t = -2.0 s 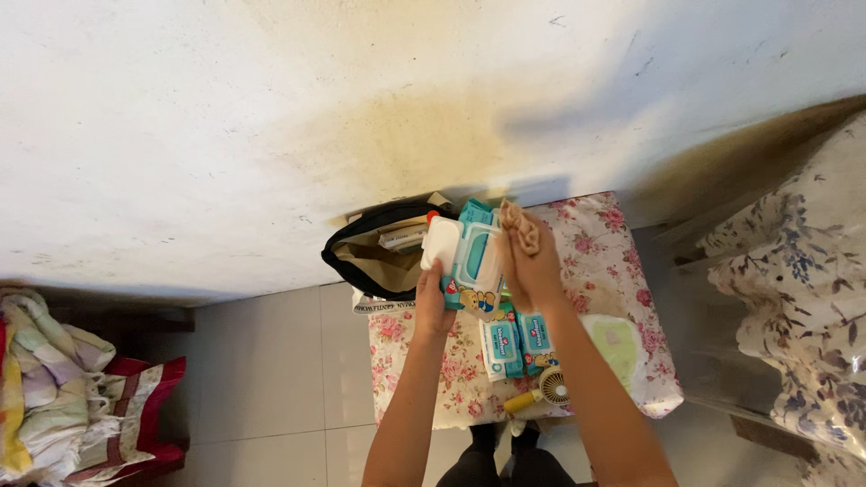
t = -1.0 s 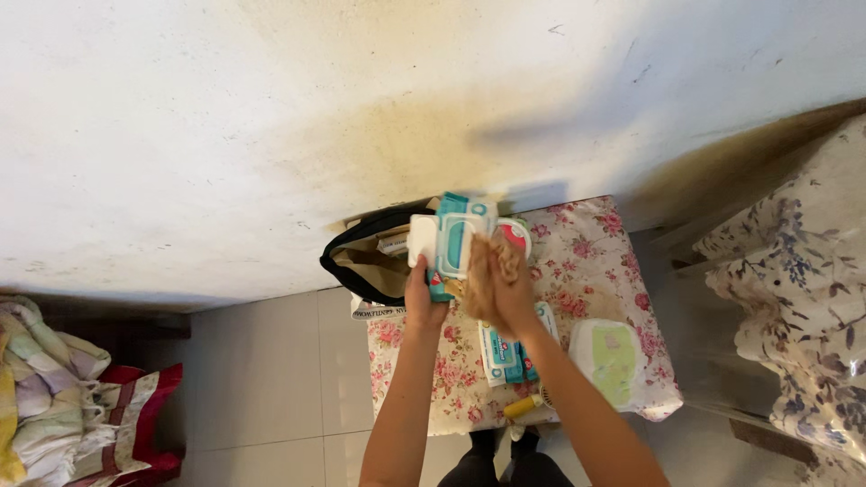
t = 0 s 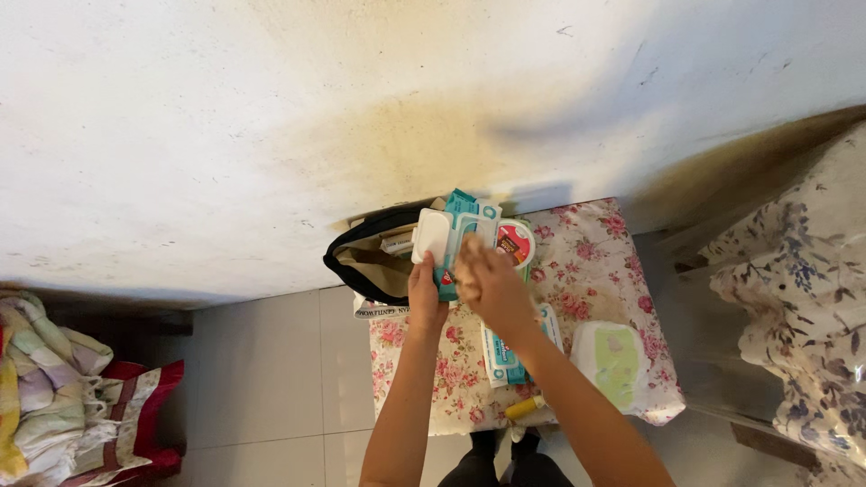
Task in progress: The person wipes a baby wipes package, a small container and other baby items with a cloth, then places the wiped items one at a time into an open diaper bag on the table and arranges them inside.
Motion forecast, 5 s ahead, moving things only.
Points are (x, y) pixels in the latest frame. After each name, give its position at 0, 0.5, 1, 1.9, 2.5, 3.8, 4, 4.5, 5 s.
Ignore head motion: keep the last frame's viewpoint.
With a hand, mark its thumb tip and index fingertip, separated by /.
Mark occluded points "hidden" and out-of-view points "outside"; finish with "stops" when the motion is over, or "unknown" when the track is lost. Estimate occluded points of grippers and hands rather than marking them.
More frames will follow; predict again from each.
teal and white baby wipes pack: (467, 242) (468, 241) (445, 240) (487, 253) (490, 254) (378, 245) (388, 244) (417, 251) (428, 250)
beige cloth: (470, 269) (471, 257) (463, 282) (518, 299) (516, 303) (456, 307) (478, 301) (473, 309) (473, 310)
left hand: (424, 254)/(438, 251) (427, 257)/(441, 250) (409, 255)/(424, 248) (462, 259)/(456, 237) (477, 265)/(471, 238) (385, 267)/(363, 238) (387, 269)/(375, 237) (408, 270)/(408, 242) (411, 263)/(412, 244)
right hand: (462, 290)/(465, 249) (458, 272)/(468, 231) (465, 301)/(451, 268) (514, 258)/(506, 256) (505, 257)/(500, 254) (435, 296)/(440, 274) (436, 319)/(432, 307) (430, 321)/(429, 305) (410, 320)/(419, 301)

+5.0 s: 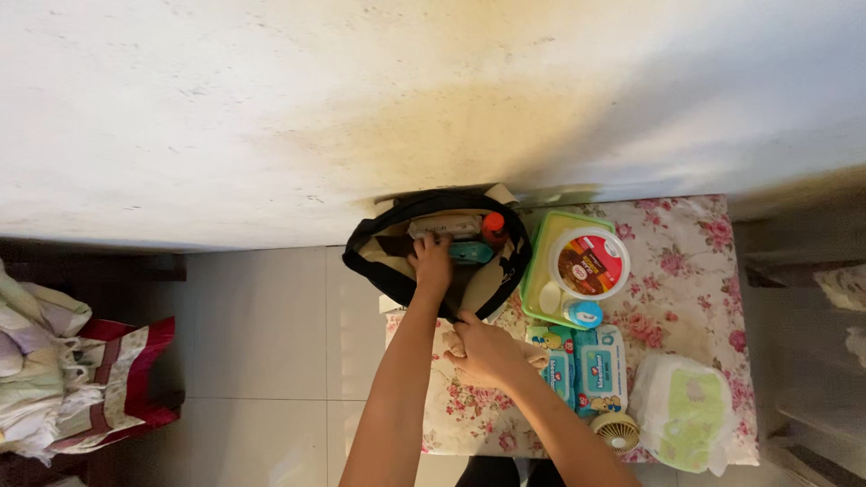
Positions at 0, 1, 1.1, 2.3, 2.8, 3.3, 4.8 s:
teal and white baby wipes pack: (468, 252) (431, 247) stops
teal and white baby wipes pack: (555, 368) (555, 368) (555, 368) (555, 368) (555, 368) (555, 368) (523, 356)
beige cloth: (528, 354) (565, 328) (570, 332) (634, 360) (611, 342) (584, 335) (543, 390)
left hand: (444, 260)/(448, 238) (520, 280)/(533, 269) (538, 294)/(550, 281) (589, 348)/(602, 335) (578, 349)/(596, 329) (556, 347)/(542, 307) (519, 329)/(499, 322)
right hand: (447, 357)/(458, 330) (619, 314)/(592, 292) (611, 323)/(596, 301) (724, 340)/(692, 320) (656, 362)/(662, 321) (606, 372)/(622, 339) (561, 372)/(559, 362)

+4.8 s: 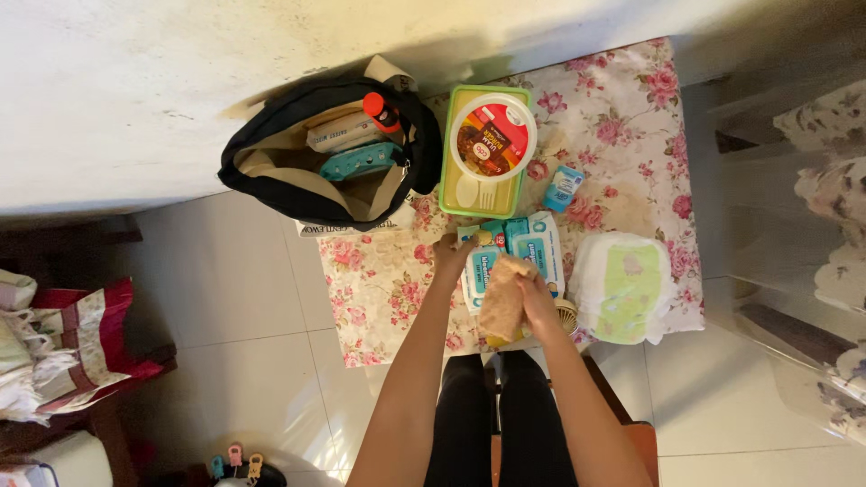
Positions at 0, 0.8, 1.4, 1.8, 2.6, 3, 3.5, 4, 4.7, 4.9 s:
teal and white baby wipes pack: (482, 266) (477, 264) (458, 253) (385, 280) (393, 271) (398, 269) (354, 259) (362, 246) (379, 246) (399, 247)
beige cloth: (503, 298) (503, 297) (580, 232) (534, 280) (534, 280) (526, 284) (358, 332) (383, 271) (492, 223) (515, 209)
left hand: (476, 240)/(457, 237) (484, 244)/(465, 229) (397, 215)/(416, 197) (325, 248)/(340, 216) (331, 216)/(359, 190) (335, 213)/(389, 187) (315, 216)/(347, 185) (345, 225)/(354, 190) (351, 230)/(337, 189) (337, 224)/(369, 184)
right hand: (519, 277)/(519, 268) (522, 275)/(520, 267) (594, 230)/(572, 195) (422, 356)/(435, 288) (441, 205)/(456, 188) (493, 158)/(519, 157) (380, 361)/(349, 301) (395, 299)/(403, 243) (474, 222)/(479, 187) (495, 226)/(515, 171)

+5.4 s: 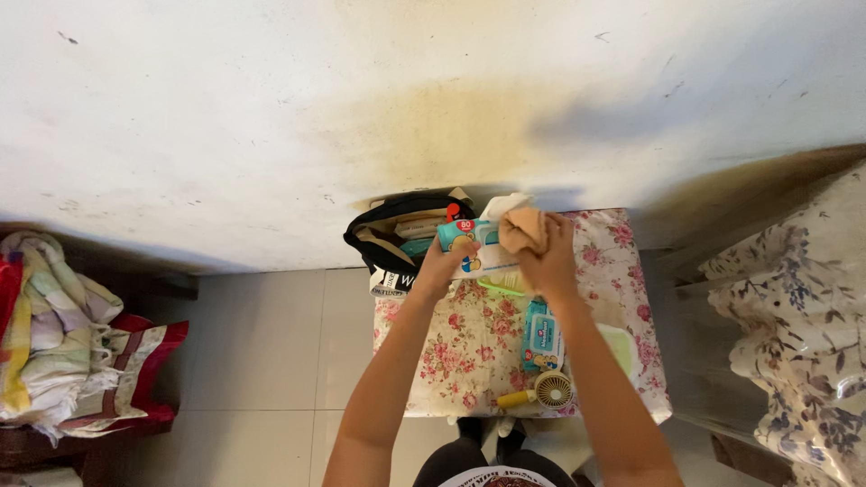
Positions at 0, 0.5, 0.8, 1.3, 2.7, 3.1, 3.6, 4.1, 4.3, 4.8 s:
teal and white baby wipes pack: (483, 245) (484, 232) (488, 231) (480, 235) (481, 255) (469, 236) (469, 231) (471, 232) (471, 242) (487, 241)
beige cloth: (522, 230) (516, 230) (483, 249) (478, 248) (495, 222) (502, 234) (512, 225) (483, 247) (526, 224) (462, 247)
left hand: (477, 246)/(467, 229) (471, 242)/(454, 216) (470, 241)/(454, 217) (460, 243)/(450, 223) (472, 261)/(461, 230) (450, 244)/(439, 224) (447, 242)/(438, 228) (444, 245)/(438, 235) (447, 248)/(439, 230) (458, 255)/(448, 231)
right hand: (521, 248)/(539, 220) (516, 251)/(528, 234) (489, 270)/(500, 251) (485, 265)/(496, 243) (498, 244)/(516, 225) (497, 252)/(514, 227) (509, 244)/(525, 228) (485, 266)/(501, 245) (517, 239)/(534, 228) (468, 267)/(479, 248)

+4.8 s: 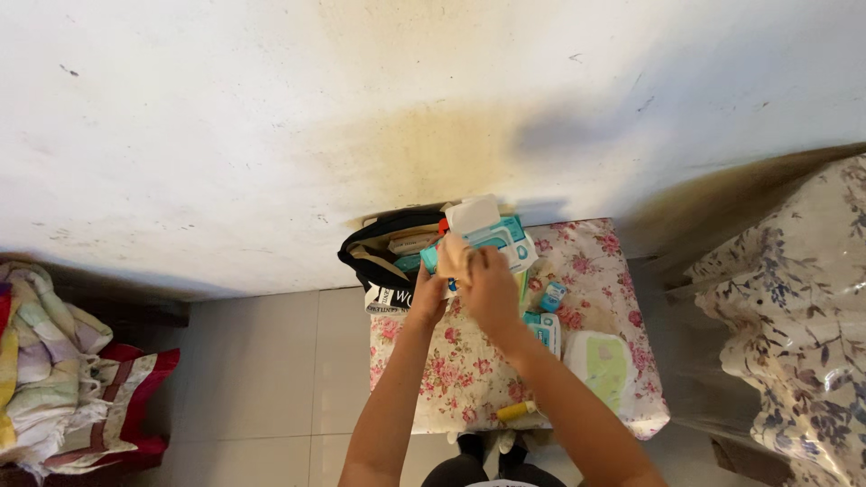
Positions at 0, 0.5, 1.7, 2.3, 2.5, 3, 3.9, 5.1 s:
teal and white baby wipes pack: (479, 250) (469, 266) (466, 252) (475, 253) (471, 264) (485, 255) (475, 257) (472, 265)
beige cloth: (455, 257) (539, 216) (488, 238) (460, 253) (516, 224) (467, 251) (536, 249) (504, 239)
left hand: (452, 265)/(441, 242) (444, 263)/(440, 246) (442, 257)/(435, 237) (461, 276)/(452, 258) (464, 278)/(458, 261) (473, 284)/(470, 263) (454, 274)/(450, 258) (479, 281)/(458, 246)
right hand: (462, 277)/(471, 257) (534, 213)/(531, 212) (490, 257)/(504, 232) (464, 270)/(477, 245) (505, 240)/(520, 220) (471, 268)/(484, 240) (527, 241)/(525, 241) (507, 254)/(513, 231)

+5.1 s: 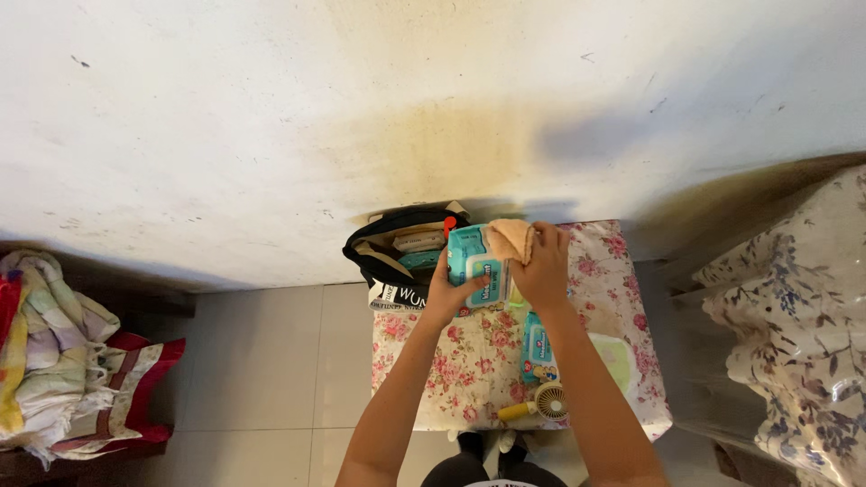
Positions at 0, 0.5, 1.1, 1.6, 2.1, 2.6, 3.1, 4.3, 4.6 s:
teal and white baby wipes pack: (478, 265) (477, 264) (448, 260) (443, 254) (464, 265) (454, 261) (451, 250) (444, 245) (442, 245)
beige cloth: (510, 239) (493, 240) (485, 270) (462, 277) (480, 233) (491, 240) (498, 258) (480, 252) (459, 275)
left hand: (484, 281)/(464, 245) (482, 278)/(464, 242) (438, 252)/(451, 253) (434, 242)/(436, 239) (455, 252)/(451, 242) (442, 246)/(456, 250) (434, 231)/(452, 235) (438, 244)/(447, 237) (431, 245)/(452, 246)
right hand: (513, 254)/(520, 232) (497, 255)/(507, 227) (483, 276)/(476, 248) (467, 294)/(478, 272) (482, 251)/(496, 231) (486, 250)/(495, 230) (492, 256)/(488, 248) (480, 270)/(491, 240) (466, 292)/(471, 262)

